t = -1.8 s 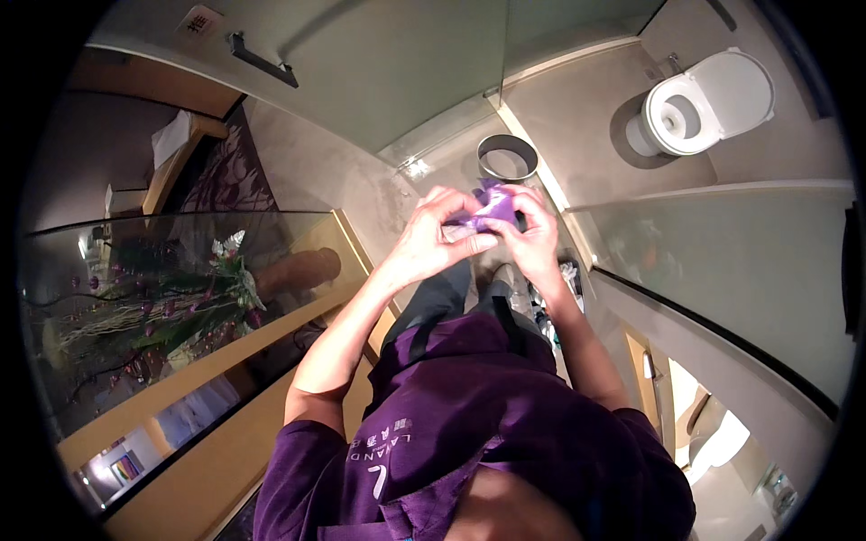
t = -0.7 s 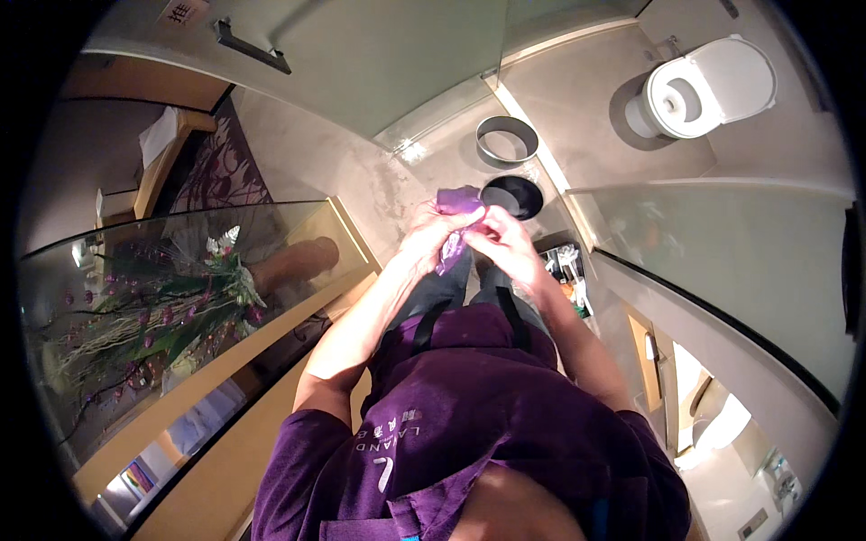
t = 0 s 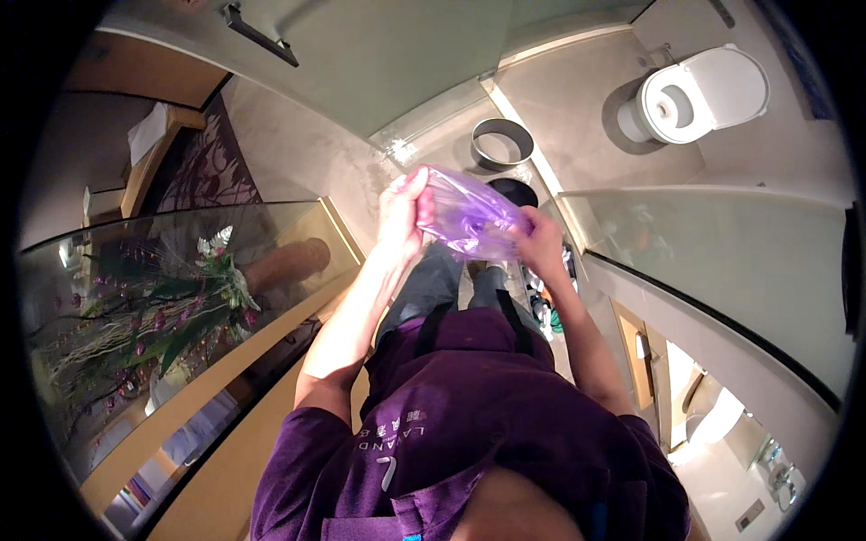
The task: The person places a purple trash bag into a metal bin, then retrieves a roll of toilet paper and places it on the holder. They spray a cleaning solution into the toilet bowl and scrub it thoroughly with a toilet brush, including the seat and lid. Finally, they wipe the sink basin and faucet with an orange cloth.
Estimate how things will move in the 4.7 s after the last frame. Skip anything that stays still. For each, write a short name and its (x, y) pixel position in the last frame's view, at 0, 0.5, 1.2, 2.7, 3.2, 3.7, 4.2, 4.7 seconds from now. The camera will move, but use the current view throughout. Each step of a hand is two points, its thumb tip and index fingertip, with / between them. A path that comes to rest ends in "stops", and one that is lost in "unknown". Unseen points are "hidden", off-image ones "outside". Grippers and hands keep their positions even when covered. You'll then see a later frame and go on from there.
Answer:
purple trash bag: (468, 216) (443, 189) (483, 196) (523, 198) (529, 186) (507, 206) (481, 229) (481, 220)
left hand: (425, 171)/(424, 181) (340, 177)/(350, 152) (421, 194)/(429, 192) (461, 181)/(479, 159) (519, 174)/(518, 163) (508, 217)/(507, 209) (488, 227)/(485, 227) (490, 218)/(490, 213)
right hand: (514, 229)/(514, 222) (551, 213)/(544, 193) (564, 256)/(565, 244) (574, 238)/(575, 215) (564, 224)/(569, 188) (537, 205)/(548, 196) (526, 230)/(525, 212) (524, 232)/(526, 205)

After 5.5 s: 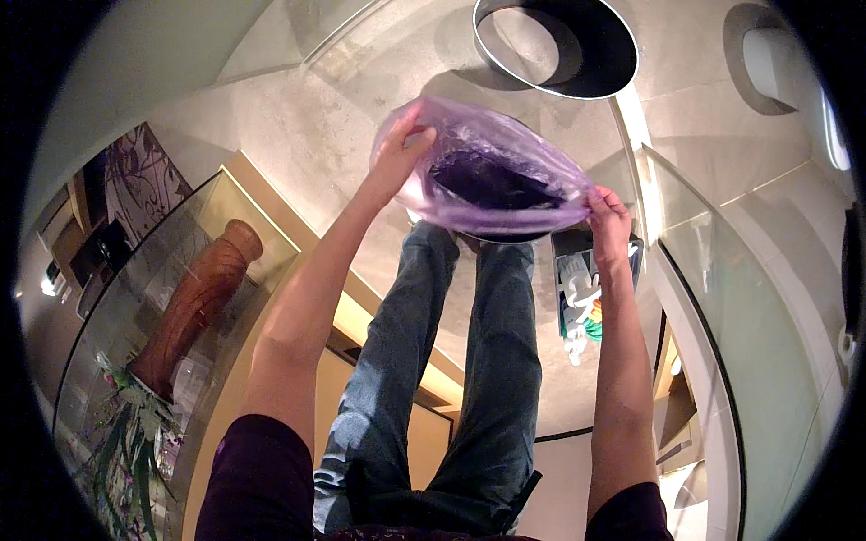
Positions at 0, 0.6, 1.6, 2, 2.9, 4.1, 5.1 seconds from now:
purple trash bag: (490, 169) (497, 186) (486, 175) (504, 199) (483, 170) (505, 123) (505, 123)
metal bin outer shell with silver rim: (556, 45) (556, 45) (556, 45) (556, 45) (556, 45) (518, 242) (484, 225)
left hand: (434, 136)/(436, 126) (416, 175)/(425, 169) (573, 186)/(565, 164) (562, 178)/(554, 166) (568, 171)/(565, 160) (555, 248)/(548, 236) (516, 209)/(501, 192)
right hand: (587, 198)/(586, 188) (579, 210)/(581, 206) (573, 185)/(580, 172) (564, 178)/(571, 170) (591, 132)/(578, 139) (624, 259)/(623, 228) (571, 307)/(593, 271)

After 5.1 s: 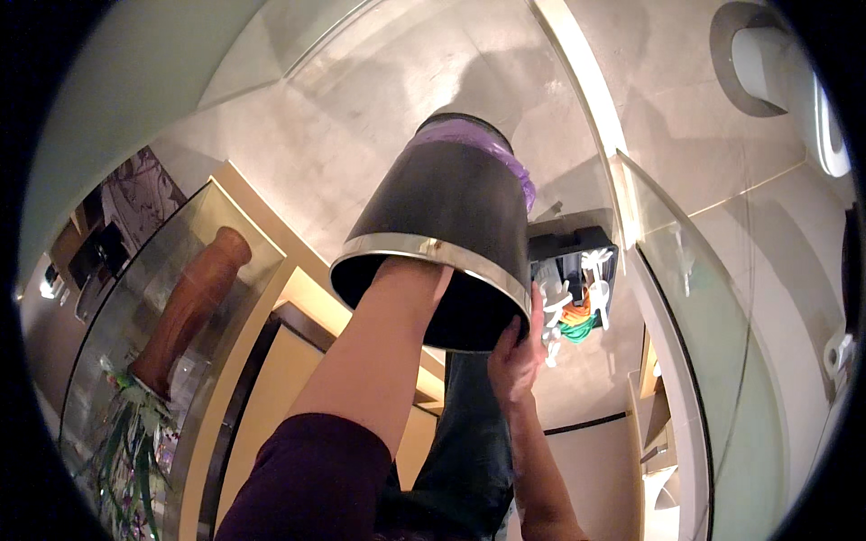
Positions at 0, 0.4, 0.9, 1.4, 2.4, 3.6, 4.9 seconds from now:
purple trash bag: (471, 141) (471, 141) (471, 141) (433, 194) hidden hidden hidden
metal bin outer shell with silver rim: (440, 241) (451, 219) (459, 183) (450, 194) hidden hidden hidden
left hand: (484, 218)/(471, 200) (486, 213)/(472, 188) (488, 222)/(467, 200) (443, 276)/(441, 269) outside unknown
right hand: (522, 319)/(544, 285) (526, 284)/(546, 250) (502, 214)/(541, 203) (485, 230)/(494, 233) (735, 90)/(711, 81) unknown

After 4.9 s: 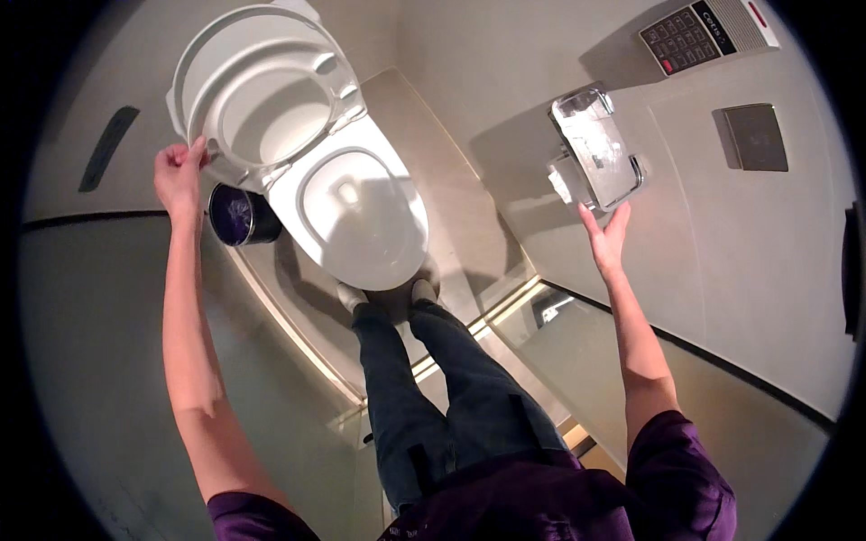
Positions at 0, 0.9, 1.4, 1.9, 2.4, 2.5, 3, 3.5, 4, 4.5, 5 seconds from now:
white toilet seat: (267, 115) (289, 138) stops
white toilet paper roll: (567, 181) (417, 333) (344, 350) (315, 365) (314, 375) (314, 380) (294, 396) (348, 371) (369, 361) (444, 319) (600, 223)
left hand: (207, 139)/(191, 150) (403, 331)/(406, 310) (337, 352)/(328, 334) (311, 360)/(304, 337) (301, 374)/(311, 350) (295, 379)/(309, 351) (276, 379)/(300, 345) (355, 365)/(357, 324) (370, 342)/(392, 318) (437, 316)/(447, 292) (432, 352)/(429, 345)
right hand: (586, 210)/(615, 195) (428, 353)/(433, 304) (358, 373)/(355, 320) (341, 361)/(346, 320) (355, 350)/(353, 333) (358, 353)/(360, 336) (384, 377)/(346, 384) (388, 350)/(379, 345) (387, 371)/(370, 339) (465, 327)/(477, 294) (589, 229)/(617, 212)

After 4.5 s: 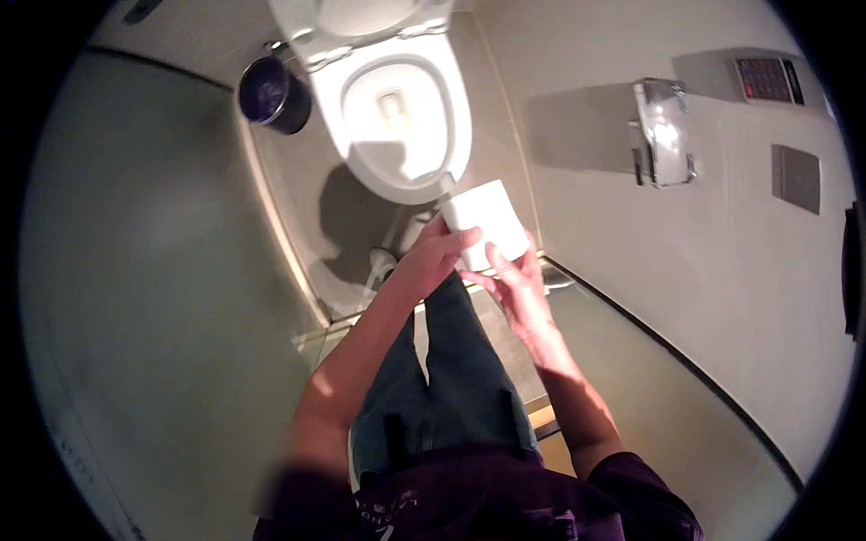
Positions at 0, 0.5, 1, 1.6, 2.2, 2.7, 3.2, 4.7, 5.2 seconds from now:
white toilet paper roll: (484, 225) (639, 200) (625, 141) stops
spray bottle of teal cleaner: hidden hidden hidden hidden hidden hidden hidden (594, 350) (570, 427)
left hand: (471, 225)/(482, 208) (432, 278)/(430, 271) (385, 330)/(384, 323) (412, 398)/(409, 392) (466, 399)/(462, 392) (509, 406)/(506, 397) (508, 393)/(504, 388) (544, 389)/(542, 380) (564, 430)/(562, 415)
right hand: (498, 245)/(511, 221) (624, 205)/(650, 202) (599, 189)/(618, 200) (443, 384)/(439, 376) (533, 397)/(532, 389) (546, 414)/(545, 409) (553, 381)/(551, 378) (588, 366)/(591, 357) (577, 441)/(581, 434)

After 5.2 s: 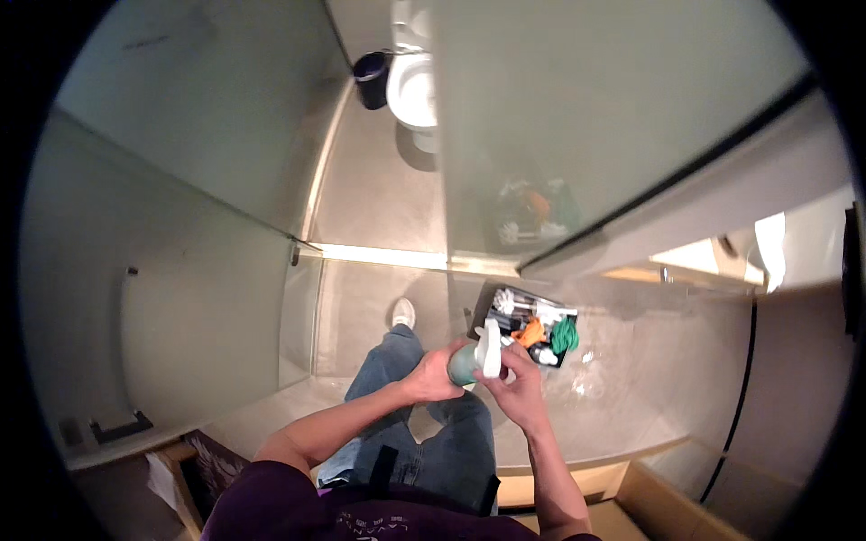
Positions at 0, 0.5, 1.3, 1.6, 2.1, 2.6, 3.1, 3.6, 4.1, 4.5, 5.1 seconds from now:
spray bottle of teal cleaner: (475, 357) (375, 241) (417, 172) (421, 137) (416, 121) (440, 78) (420, 34) (423, 79) (408, 119) (395, 135) (407, 325)
left hand: (467, 385)/(471, 348) (386, 288)/(370, 247) (315, 254)/(316, 247) (324, 243)/(325, 240) (321, 230)/(323, 226) (322, 221)/(323, 217) (312, 218)/(313, 215) (304, 244)/(306, 241) (310, 255)/(313, 252) (322, 281)/(324, 277) (360, 331)/(364, 325)
right hand: (477, 376)/(485, 357) (351, 220)/(367, 206) (414, 141)/(425, 144) (417, 109)/(428, 110) (411, 91)/(421, 93) (438, 46)/(452, 50) (413, 7)/(425, 8) (422, 52)/(434, 53) (408, 93)/(418, 92) (385, 103)/(400, 101) (412, 322)/(428, 323)

